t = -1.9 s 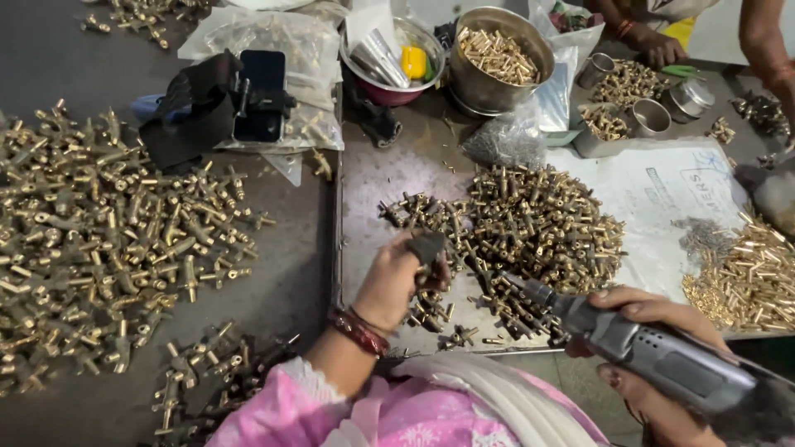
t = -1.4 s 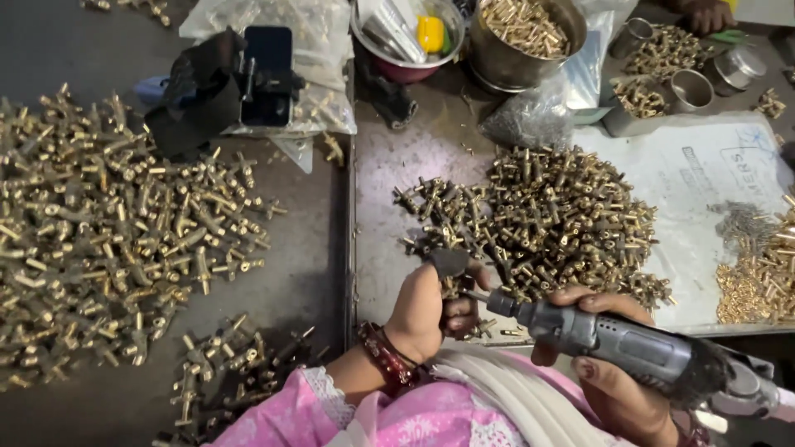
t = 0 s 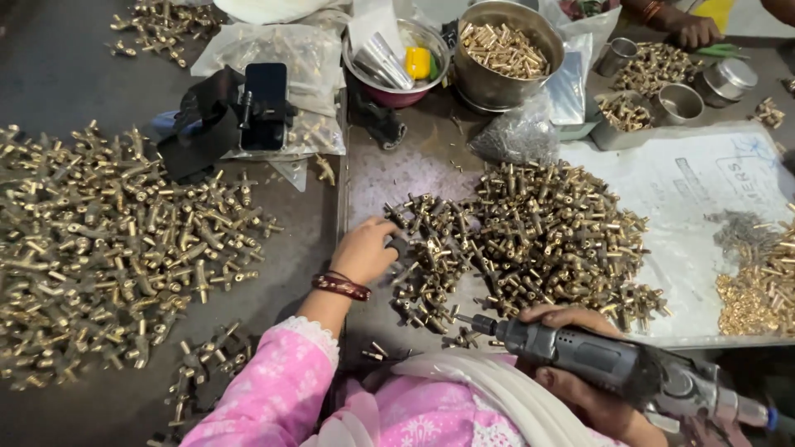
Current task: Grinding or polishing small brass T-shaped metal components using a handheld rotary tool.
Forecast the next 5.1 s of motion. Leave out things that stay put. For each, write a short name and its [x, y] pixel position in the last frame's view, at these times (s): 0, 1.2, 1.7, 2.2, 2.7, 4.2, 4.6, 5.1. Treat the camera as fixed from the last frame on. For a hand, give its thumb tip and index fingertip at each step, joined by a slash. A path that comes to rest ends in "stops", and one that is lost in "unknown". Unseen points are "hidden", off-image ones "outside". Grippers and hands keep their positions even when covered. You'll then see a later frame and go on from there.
grey handheld rotary tool: [615, 366] [629, 356] [616, 374] [571, 402] [589, 401] [649, 378] [642, 375] [591, 317]
brass T-shaped component: [397, 232] [445, 286] [444, 289] [446, 291] [442, 292] hidden hidden hidden
brass T-shaped component: hidden hidden hidden hidden hidden [463, 272] [457, 278] [517, 279]
left hand: [390, 251]/[397, 237] [440, 264]/[448, 281] [439, 254]/[460, 278] [451, 262]/[467, 289] [449, 267]/[468, 288] [452, 246]/[476, 247] [446, 246]/[471, 252] [535, 297]/[555, 267]
right hand: [542, 374]/[547, 323] [552, 364]/[560, 305] [557, 387]/[548, 327] [568, 410]/[509, 363] [551, 382]/[531, 349] [560, 371]/[579, 317] [555, 371]/[569, 317] [539, 325]/[536, 286]

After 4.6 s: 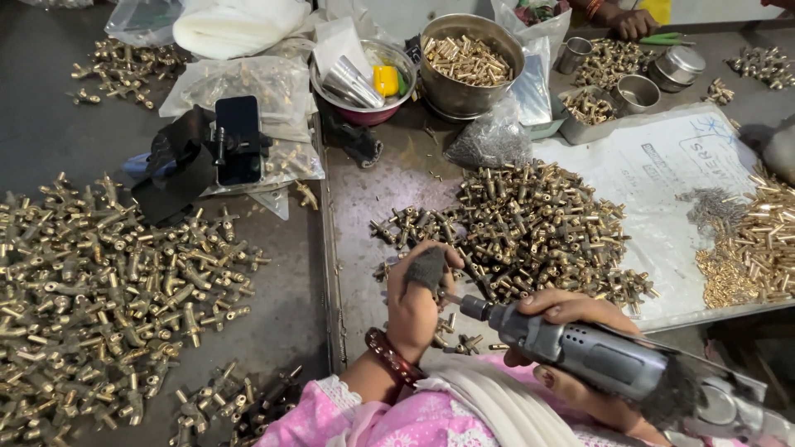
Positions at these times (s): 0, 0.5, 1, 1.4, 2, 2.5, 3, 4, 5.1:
grey handheld rotary tool: [627, 364] [574, 312] [606, 319] [649, 340] [631, 346] [572, 400] [566, 414] [584, 344] [654, 364]
brass T-shaped component: [441, 291] [498, 285] [465, 266] [442, 252] [442, 275] [451, 293] [453, 296] hidden hidden
left hand: [426, 261]/[451, 263] [518, 301]/[533, 268] [595, 341]/[583, 311] [428, 229]/[455, 234] [435, 240]/[469, 260] [458, 261]/[477, 282] [465, 272]/[481, 295] [463, 261]/[482, 275] [441, 244]/[465, 261]
right hand: [546, 371]/[552, 316] [527, 325]/[520, 287] [541, 336]/[538, 289] [568, 341]/[583, 285] [551, 350]/[561, 296] [558, 409]/[511, 364] [560, 446]/[498, 380] [559, 378]/[505, 315] [554, 357]/[583, 293]

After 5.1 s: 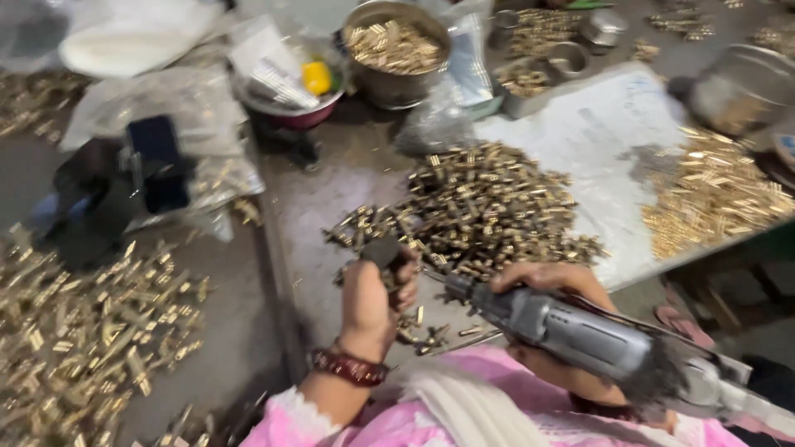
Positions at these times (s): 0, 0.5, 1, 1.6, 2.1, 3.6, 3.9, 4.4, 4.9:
grey handheld rotary tool: [602, 344] [557, 360] [560, 308] [568, 335] [551, 351] [721, 386] [767, 418] [767, 380] [699, 334]
brass T-shaped component: [397, 273] [389, 288] [389, 298] [395, 302] hidden hidden hidden hidden hidden
brass T-shaped component: hidden hidden hidden hidden hidden [502, 318] [531, 340] [586, 364] [528, 305]
left hand: [391, 247]/[418, 262] [380, 246]/[422, 283] [369, 261]/[407, 265] [383, 283]/[410, 272] [247, 239]/[234, 235] [485, 288]/[512, 307] [520, 304]/[554, 332] [572, 326]/[603, 332] [505, 295]/[531, 290]
right hand: [511, 350]/[528, 282] [557, 415]/[495, 314] [508, 331]/[504, 277] [505, 364]/[507, 300] [474, 367]/[473, 319] [631, 397]/[632, 340] [673, 430]/[676, 370] [724, 381]/[693, 328] [641, 345]/[624, 293]

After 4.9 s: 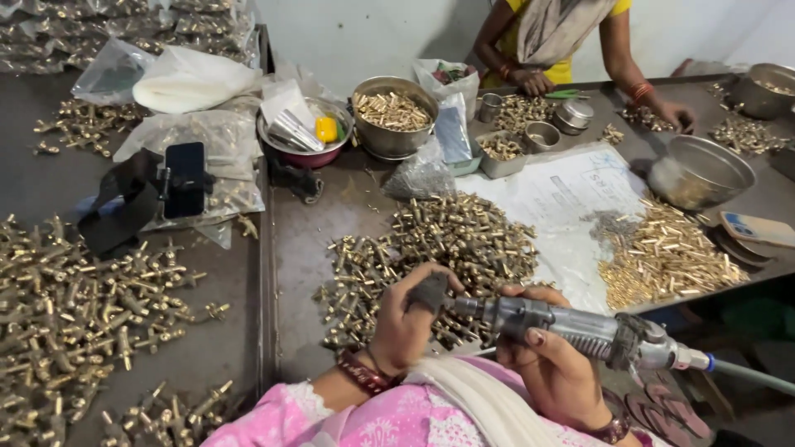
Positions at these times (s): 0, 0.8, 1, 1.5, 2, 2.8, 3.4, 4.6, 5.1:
grey handheld rotary tool: [584, 330] [489, 315] [495, 313] [474, 326] [474, 300] [472, 321] [470, 329] [482, 316] [493, 317]
brass T-shaped component: hidden hidden hidden [267, 248] [351, 296] [347, 304] [360, 296] hidden hidden
left hand: [429, 289]/[450, 286] [328, 286]/[331, 280] [322, 290]/[325, 280] [284, 260]/[278, 229] [346, 277]/[358, 288] [340, 276]/[361, 293] [358, 271]/[379, 282] [317, 240]/[314, 234] [311, 246]/[299, 234]
right hand: [537, 338]/[530, 296] [472, 338]/[442, 292] [443, 329]/[449, 292] [425, 340]/[423, 301] [421, 326]/[426, 268] [426, 347]/[427, 295] [468, 355]/[436, 308] [459, 311]/[443, 296] unknown

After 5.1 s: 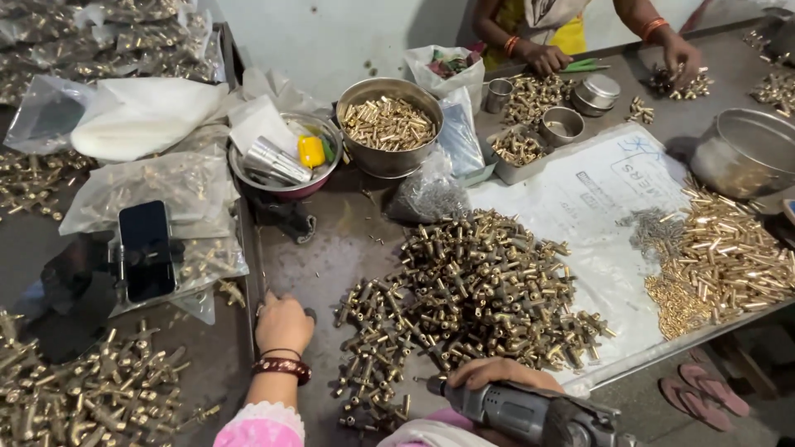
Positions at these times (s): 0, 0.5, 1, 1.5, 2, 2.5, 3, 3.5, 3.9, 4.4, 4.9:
grey handheld rotary tool: [529, 431] [540, 426] outside outside outside outside outside outside outside outside outside
brass T-shaped component: hidden [300, 319] [285, 353] [326, 366] [373, 436] [382, 426] [411, 434] [439, 421] [450, 434] hidden hidden
left hand: [301, 311]/[286, 297] [302, 301]/[309, 294] [275, 327]/[291, 330] [319, 376]/[322, 347] [348, 423]/[359, 401] [376, 393]/[394, 411] [401, 384]/[445, 422] [440, 384]/[472, 409] [454, 396]/[483, 424] [340, 377]/[340, 385] [303, 336]/[292, 311]

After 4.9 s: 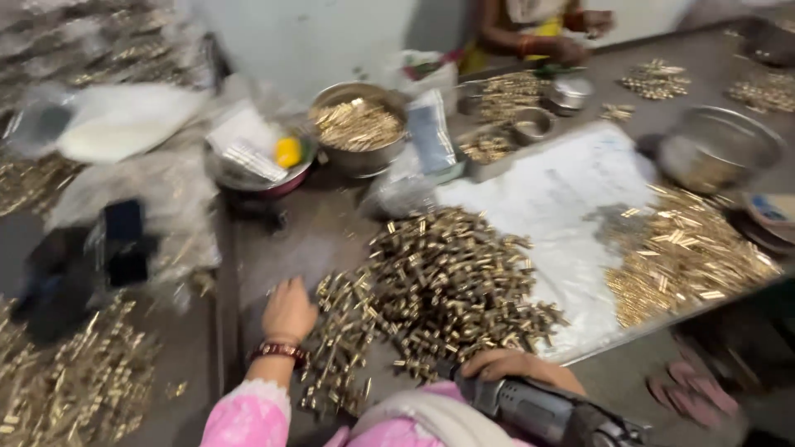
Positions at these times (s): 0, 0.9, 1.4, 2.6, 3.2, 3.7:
grey handheld rotary tool: [547, 412] [499, 399] [467, 401] outside outside outside
brass T-shaped component: hidden [363, 349] [331, 362] [347, 374] [336, 372] hidden
left hand: [310, 306]/[301, 284] [353, 323]/[363, 346] [326, 324]/[353, 356] [355, 340]/[368, 363] [344, 340]/[356, 365] [242, 321]/[244, 337]
right hand: [513, 406]/[487, 379] [431, 414]/[444, 352] [411, 422]/[414, 360] outside outside outside/[364, 434]

